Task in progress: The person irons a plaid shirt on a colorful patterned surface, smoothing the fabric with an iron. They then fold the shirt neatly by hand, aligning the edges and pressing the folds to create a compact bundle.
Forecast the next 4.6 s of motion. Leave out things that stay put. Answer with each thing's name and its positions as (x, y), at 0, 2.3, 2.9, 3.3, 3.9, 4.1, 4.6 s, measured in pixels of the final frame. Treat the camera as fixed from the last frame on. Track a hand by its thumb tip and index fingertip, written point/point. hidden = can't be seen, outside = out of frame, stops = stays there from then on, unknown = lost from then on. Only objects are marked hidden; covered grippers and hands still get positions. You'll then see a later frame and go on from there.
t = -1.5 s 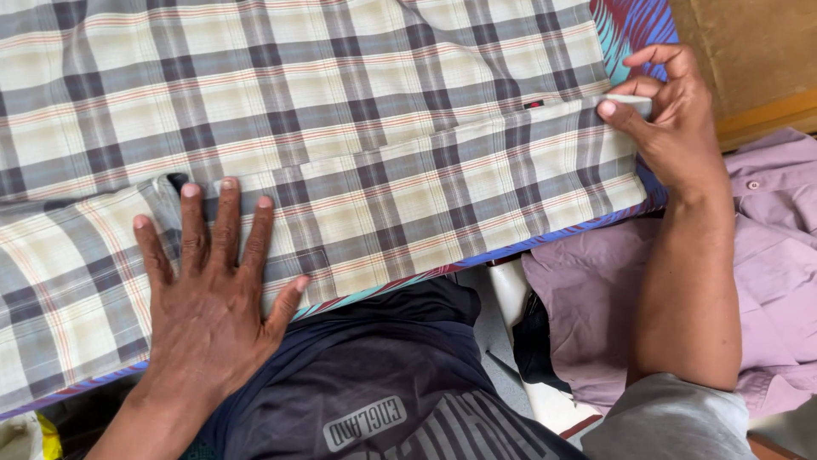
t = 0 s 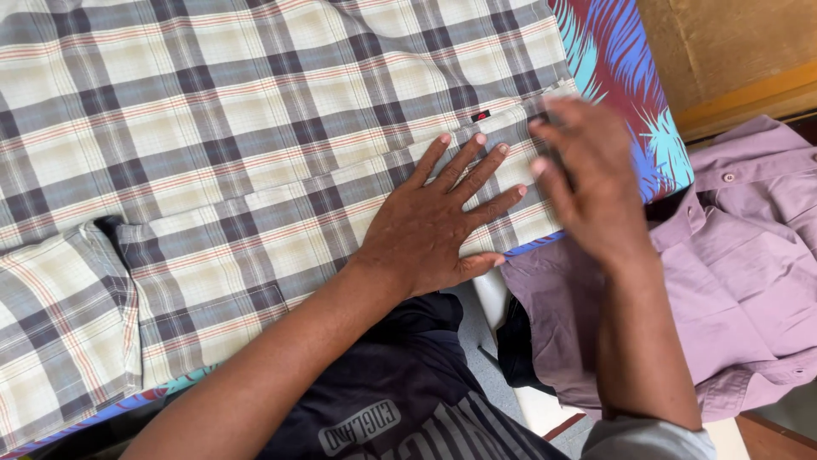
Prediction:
plaid shirt: (217, 166) (140, 179) stops
white and purple iron: hidden (386, 8) (295, 295) (429, 252) (482, 230) (368, 263) (154, 340)
left hand: (502, 259)/(529, 188) (209, 328)/(152, 244) (170, 356)/(118, 269) (177, 358)/(122, 265) (114, 392)/(46, 287) (21, 393)/outside outside
right hand: (533, 162)/(530, 126) outside (330, 279)/(241, 266) (469, 246)/(401, 224) (517, 212)/(478, 182) (402, 260)/(348, 219) (205, 324)/(83, 294)

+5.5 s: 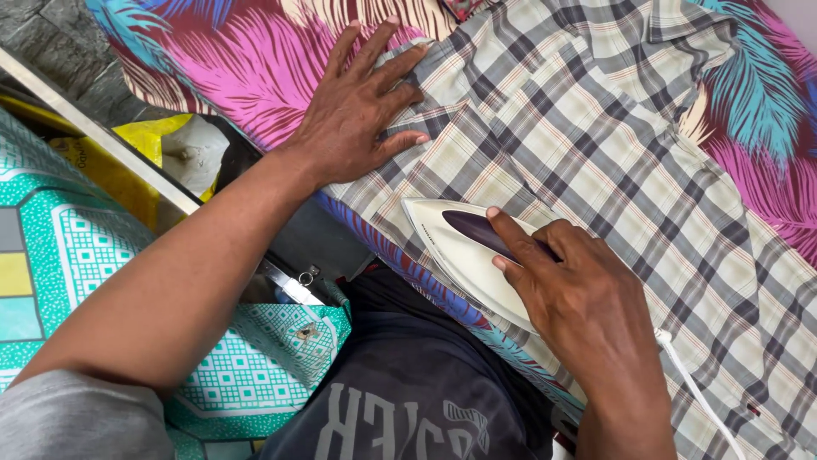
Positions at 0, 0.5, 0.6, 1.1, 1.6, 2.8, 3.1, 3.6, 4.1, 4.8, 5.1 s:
plaid shirt: (613, 204) (613, 204) (613, 204) (610, 189) (611, 227) stops
white and purple iron: (492, 256) (525, 222) (517, 227) (472, 263) (455, 252) (754, 365) outside outside outside outside outside
left hand: (428, 141)/(417, 98) (418, 104)/(417, 76) (412, 96)/(410, 63) (350, 190)/(318, 162) (430, 119)/(397, 124) (502, 218)/(540, 182) (541, 318)/(590, 255) (584, 373)/(637, 322) (586, 366)/(657, 326) (574, 354)/(643, 303) (568, 353)/(639, 300)
right hand: (502, 263)/(495, 212) (542, 209)/(554, 163) (537, 212)/(548, 166) (482, 250)/(478, 206) (442, 235)/(444, 195) (589, 350)/(594, 302) (665, 423)/(668, 377) outside/(775, 458) outside outside outside

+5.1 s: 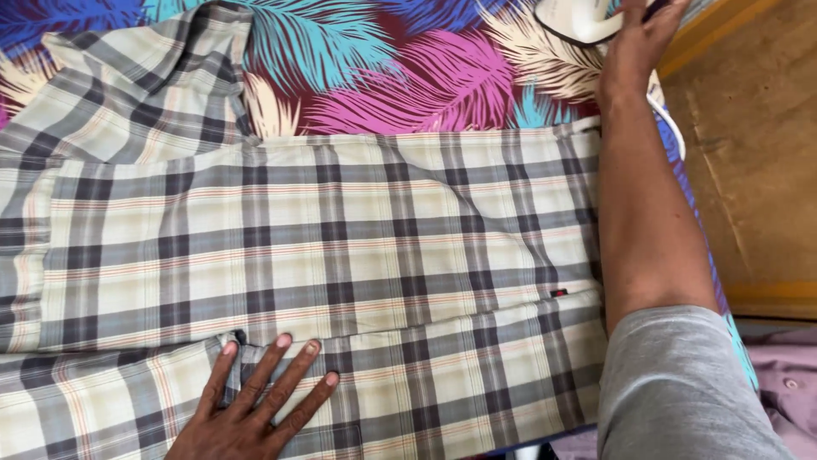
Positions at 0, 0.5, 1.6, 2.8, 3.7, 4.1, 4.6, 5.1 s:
plaid shirt: (306, 275) (324, 280) (314, 278) (317, 287) (315, 257) (322, 270) (343, 274) (327, 272)
left hand: outside/(334, 373) outside/(343, 397) (268, 159)/(232, 140) (383, 251)/(407, 180) (128, 112)/(47, 47) (111, 64)/(81, 56) (71, 75)/(65, 76) outside
right hand: outside (570, 137)/(574, 120) (583, 116)/(580, 121) (540, 201)/(525, 158) (473, 196)/(473, 142) (204, 93)/(229, 22) (282, 142)/(294, 101) (466, 169)/(473, 140)

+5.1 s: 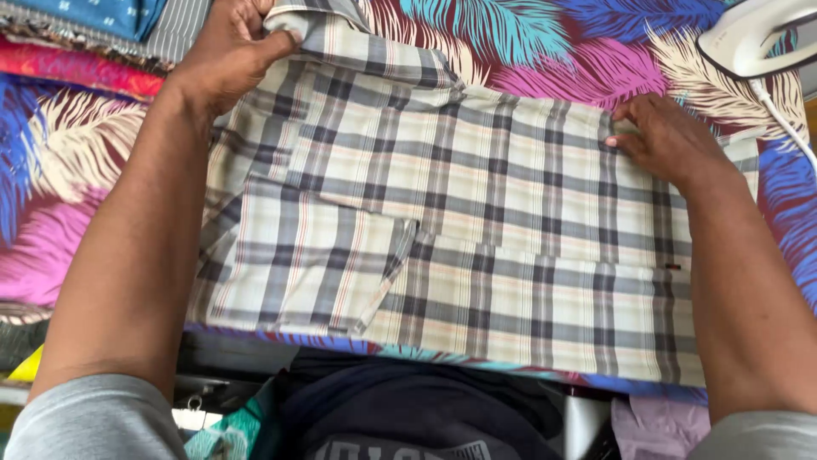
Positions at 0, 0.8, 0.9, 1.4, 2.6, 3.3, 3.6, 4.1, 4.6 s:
plaid shirt: (453, 211) (449, 254) (454, 256) (456, 258) (437, 241) (434, 240) (441, 240) (440, 241) (433, 244)
left hand: (304, 37)/(309, 21) (248, 217)/(237, 219) (248, 223)/(235, 225) (229, 114)/(215, 123) (278, 173)/(269, 112) (244, 173)/(250, 119) (240, 174)/(241, 128) (249, 215)/(262, 162) (253, 271)/(281, 203)
right hand: (613, 142)/(624, 119) (714, 263)/(697, 245) (722, 275)/(699, 254) (588, 240)/(585, 217) (395, 294)/(346, 286) (391, 277)/(331, 283) (359, 283)/(335, 259) (380, 293)/(336, 253) (377, 284)/(324, 274)

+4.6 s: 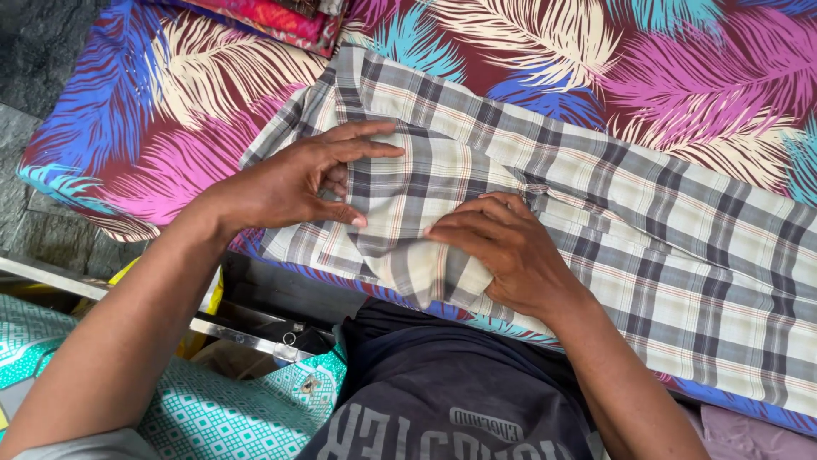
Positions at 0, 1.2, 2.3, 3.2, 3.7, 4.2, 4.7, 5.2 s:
plaid shirt: (555, 220) (550, 222) (555, 233) (564, 234) (565, 235) (554, 235) stops
left hand: (364, 223)/(402, 157) (392, 228)/(392, 224) (475, 178)/(489, 100) (531, 214)/(523, 194) (555, 193)/(541, 190) (564, 222)/(562, 169) (532, 193)/(551, 186) (448, 107)/(424, 78)
right hand: (477, 253)/(432, 235) (463, 261)/(443, 219) (685, 173)/(697, 169) (655, 241)/(669, 226) (776, 250)/(757, 226) outside outside outside

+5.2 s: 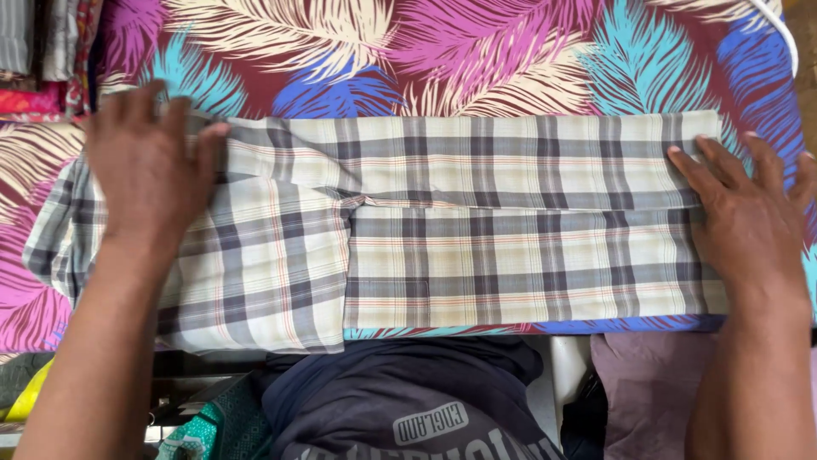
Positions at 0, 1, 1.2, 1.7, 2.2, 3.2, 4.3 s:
plaid shirt: (389, 224) (394, 222) (385, 225) (351, 221) (344, 222) (323, 214) (390, 220)
left hand: (226, 130)/(187, 110) (113, 138)/(122, 135) (144, 135)/(136, 111) (147, 208)/(114, 122) (138, 190)/(125, 148) (118, 201)/(127, 191) (282, 194)/(256, 113)
right hand: (714, 219)/(677, 153) (395, 123)/(404, 120) (386, 131)/(365, 116) (327, 323)/(298, 314) (323, 343)/(299, 329) (267, 327)/(271, 306) (355, 121)/(373, 116)

